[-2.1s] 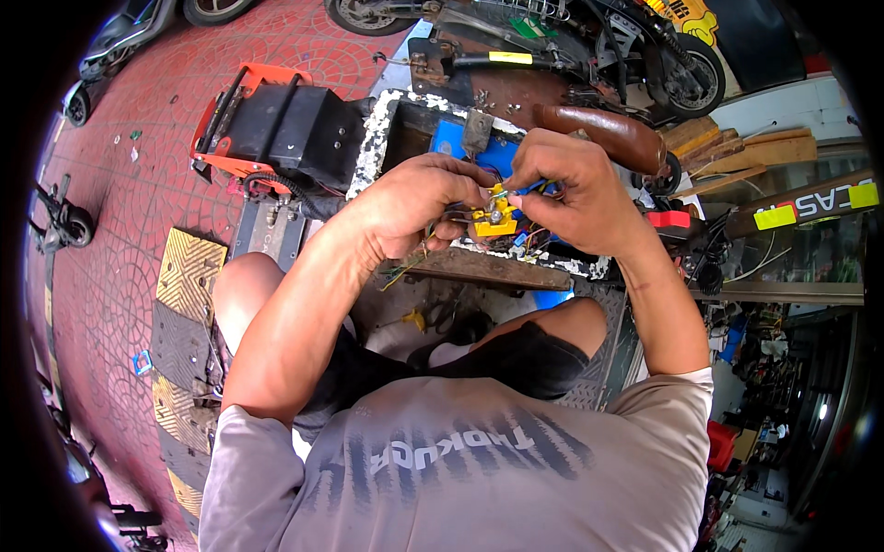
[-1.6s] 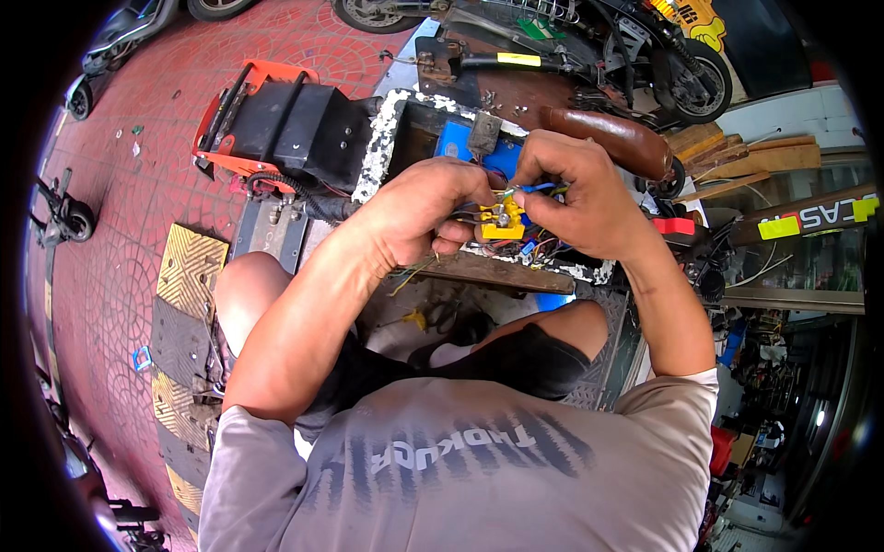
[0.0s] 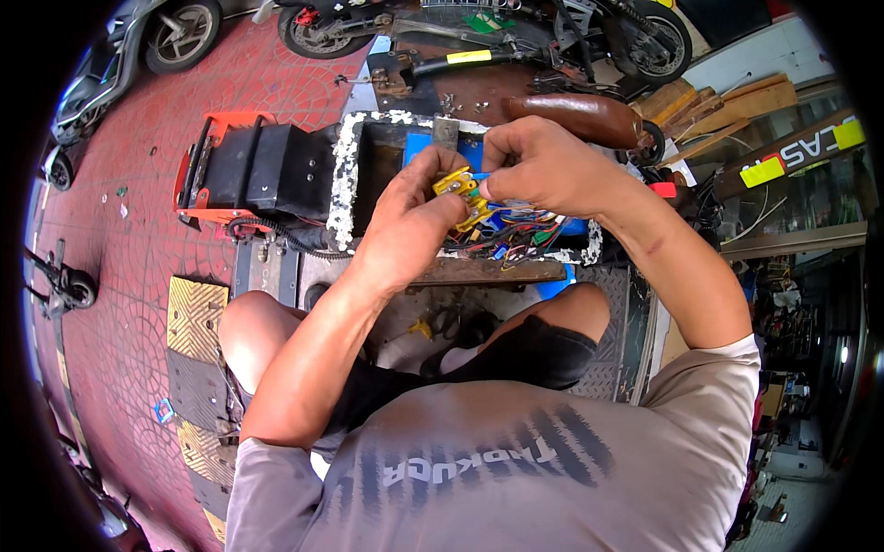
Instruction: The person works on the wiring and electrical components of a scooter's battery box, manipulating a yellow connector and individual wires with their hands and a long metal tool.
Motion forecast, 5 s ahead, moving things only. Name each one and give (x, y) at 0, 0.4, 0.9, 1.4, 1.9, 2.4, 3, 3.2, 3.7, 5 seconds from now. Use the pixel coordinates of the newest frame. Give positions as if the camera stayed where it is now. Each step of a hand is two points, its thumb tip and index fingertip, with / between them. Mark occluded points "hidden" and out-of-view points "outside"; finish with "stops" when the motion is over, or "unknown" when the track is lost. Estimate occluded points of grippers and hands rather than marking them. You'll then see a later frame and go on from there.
yellow terminal block connector with wires: (466, 199) (478, 228) (499, 255) (494, 261) (494, 260) (484, 225) (477, 210) (476, 210) (475, 205) (472, 202)
small metal nut: hidden hidden hidden hidden hidden (456, 168) (477, 187) (480, 187) (471, 153) (472, 197)
left hand: (460, 208)/(473, 178) (470, 221)/(481, 217) (487, 253)/(503, 250) (486, 261)/(500, 255) (486, 256)/(496, 256) (472, 217)/(484, 207) (460, 202)/(471, 200) (463, 205)/(471, 203) (459, 197)/(463, 202) (460, 201)/(465, 199)
right hand: (490, 193)/(499, 188) (501, 219)/(514, 203) (506, 125)/(497, 116) (497, 149)/(494, 139) (492, 152)/(492, 140) (472, 172)/(468, 155) (493, 196)/(482, 177) (495, 191)/(488, 173) (489, 160)/(486, 141) (493, 194)/(488, 180)

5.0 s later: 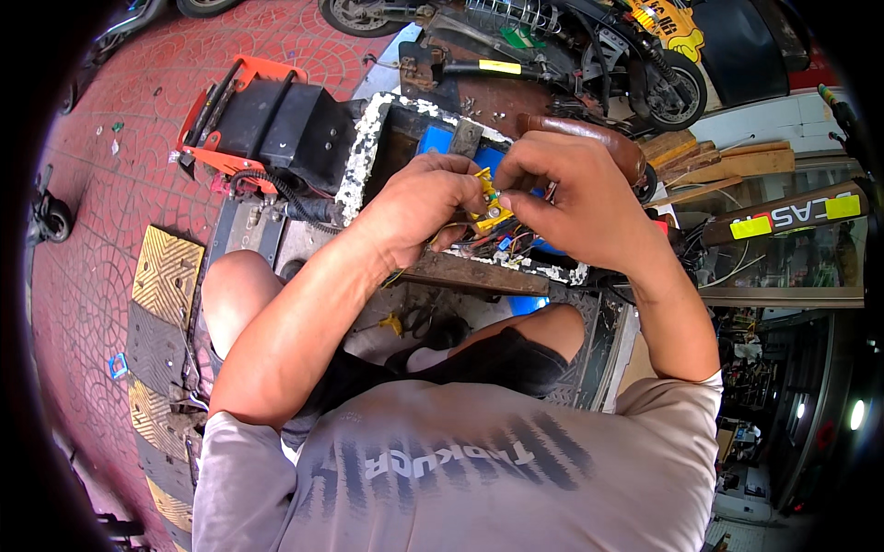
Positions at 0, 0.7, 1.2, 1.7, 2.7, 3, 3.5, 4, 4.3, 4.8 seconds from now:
blue wire: hidden hidden hidden hidden hidden hidden (510, 177) (509, 180) (502, 182) (501, 198)
small metal nut: (497, 197) hidden hidden hidden hidden hidden (497, 202) (491, 197) (485, 200) (488, 215)
right hand: (517, 198)/(515, 185) (503, 199)/(507, 192) (504, 204)/(517, 192) (492, 203)/(518, 192) (503, 201)/(521, 190) (497, 203)/(523, 190) (518, 173)/(525, 167) (510, 178)/(509, 176) (510, 183)/(509, 182) (508, 195)/(510, 196)

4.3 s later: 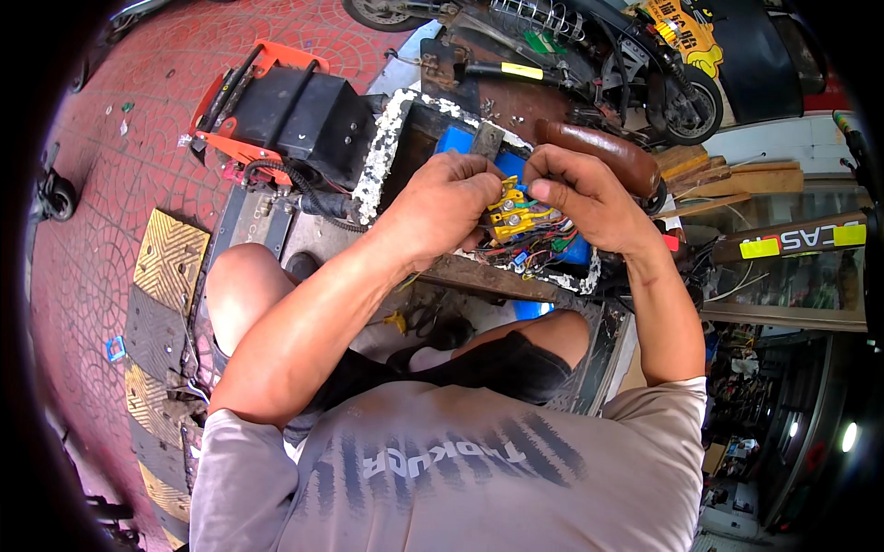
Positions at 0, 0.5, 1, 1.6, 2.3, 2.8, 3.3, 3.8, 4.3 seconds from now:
yellow terminal block connector with wires: (508, 210) (510, 222) (512, 231) (506, 238) (510, 238) (527, 279) (531, 285) (521, 238) (519, 242)
blue wire: (525, 189) (524, 204) (529, 214) (522, 222) (527, 220) (560, 263) (560, 263) (560, 263) hidden
small metal nut: (507, 206) (509, 221) (512, 228) (506, 236) (508, 237) hidden hidden hidden hidden
small metal nut: hidden hidden hidden hidden hidden hidden hidden (539, 164) (515, 216)
left hand: (498, 188)/(510, 193) (501, 204)/(514, 205) (503, 214)/(516, 210) (498, 215)/(507, 214) (503, 218)/(516, 218) (513, 263)/(525, 259) (518, 274)/(525, 265) (510, 221)/(526, 217) (508, 215)/(520, 215)
right hand: (534, 191)/(531, 189) (530, 202)/(531, 203) (533, 219)/(535, 216) (529, 232)/(535, 225) (538, 227)/(540, 222) (528, 149)/(524, 141) (519, 161)/(520, 155) (547, 169)/(546, 159) (525, 222)/(529, 212)

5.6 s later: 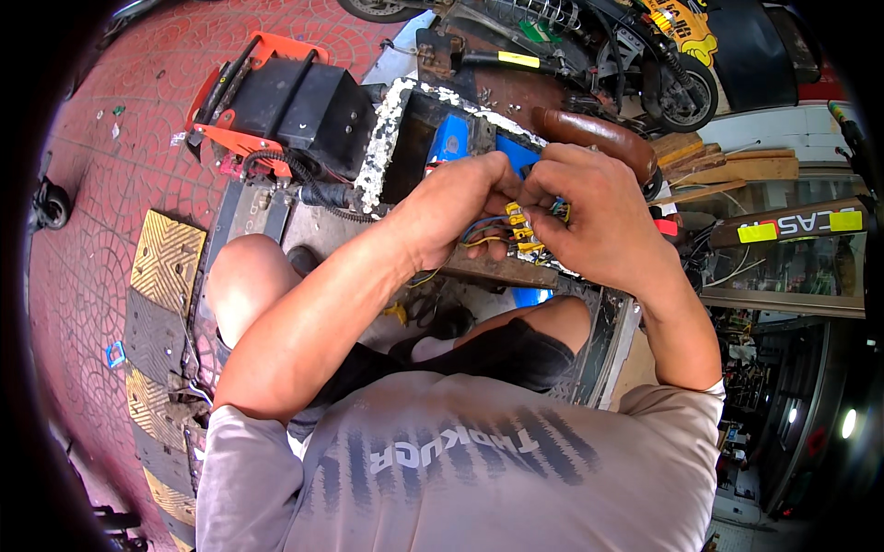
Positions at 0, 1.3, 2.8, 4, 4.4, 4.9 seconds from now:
yellow terminal block connector with wires: (522, 228) (523, 226) (506, 229) (518, 219) (519, 216) (517, 208)
long metal T-handle socket wrench: hidden hidden (524, 373) (733, 286) (726, 271) (739, 235)
left hand: (503, 174)/(528, 200) (510, 213)/(515, 199) (489, 242)/(486, 204) (531, 251)/(534, 198) (531, 248)/(533, 194) (533, 239)/(533, 201)
right hand: (540, 212)/(546, 203) (666, 285)/(668, 284) (537, 362)/(529, 365) (760, 298)/(743, 244) (707, 271)/(688, 224) (763, 149)/(689, 91)

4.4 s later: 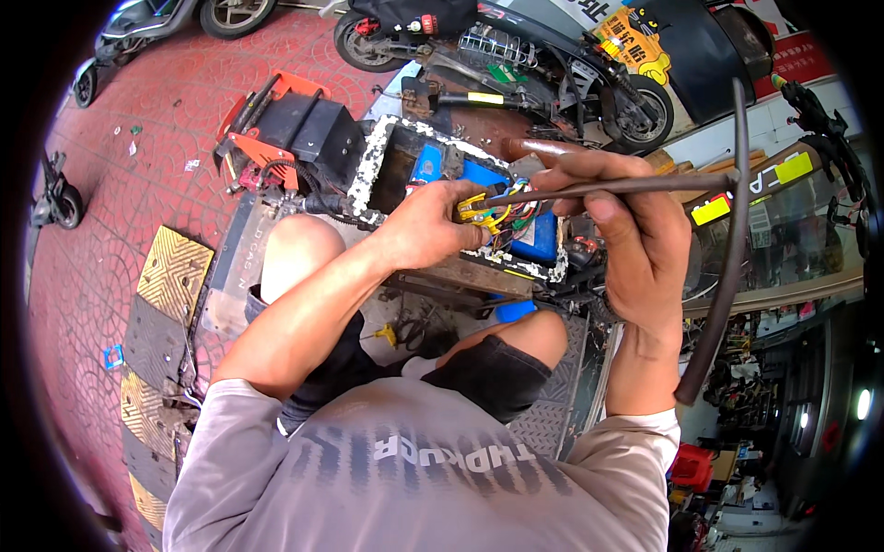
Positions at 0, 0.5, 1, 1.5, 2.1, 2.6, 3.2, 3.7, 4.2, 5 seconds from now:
long metal T-handle socket wrench: (615, 186) (592, 141) (565, 101) (554, 93) (589, 134) (640, 222) (621, 211) (591, 118) (585, 118) (550, 105)
left hand: (488, 236)/(490, 198) (489, 229)/(491, 203) (490, 226)/(488, 200) (491, 227)/(487, 201) (490, 232)/(485, 215) (507, 198)/(520, 232) (509, 204)/(507, 232) (501, 173)/(505, 208) (502, 181)/(505, 215) (505, 186)/(503, 215)
right hand: (593, 186)/(574, 161) (567, 73)/(532, 67) (727, 82)/(584, 6) outside/(580, 12) (700, 25)/outside (784, 206)/(741, 98) (773, 177)/(682, 43) (629, 104)/(585, 82) (578, 46)/(549, 56) (646, 5)/(585, 50)

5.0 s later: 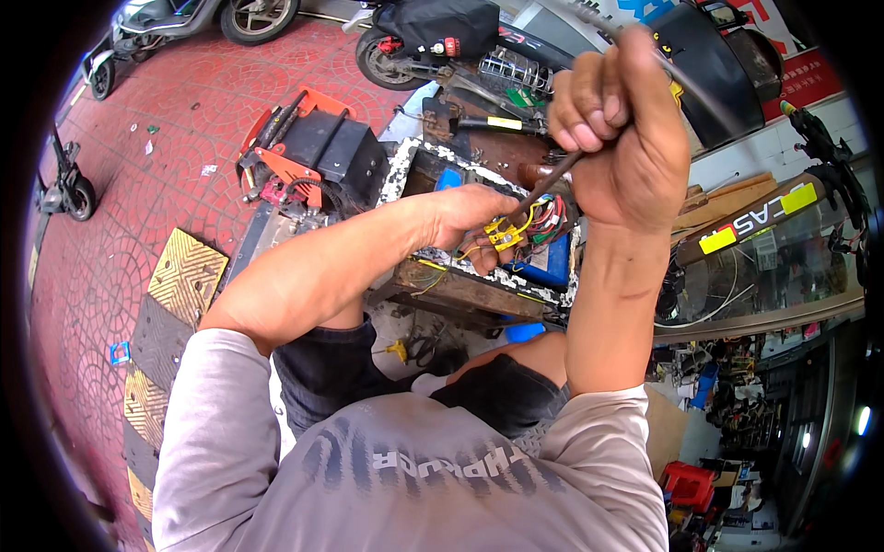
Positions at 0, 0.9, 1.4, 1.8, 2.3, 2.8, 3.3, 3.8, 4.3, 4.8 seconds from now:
yellow terminal block connector with wires: (503, 233) (504, 230) (500, 212) (500, 214) stops
long metal T-handle socket wrench: (577, 155) (591, 154) (537, 116) (545, 122) (592, 154) (575, 139) (566, 138) (563, 128) (541, 121) (550, 135)
left hand: (523, 213)/(520, 241) (528, 202)/(523, 236) (515, 177)/(517, 217) (509, 175)/(515, 211) (522, 190)/(516, 224) (523, 198)/(510, 229) (526, 194)/(513, 226) stops
right hand: (672, 62)/(613, 102) (682, 66)/(565, 29) (608, 52)/outside outside (722, 54)/(666, 104) (616, 102)/(556, 89) (604, 72)/(540, 72) (691, 78)/(562, 57) (639, 31)/(537, 38) (610, 18)/(561, 66)

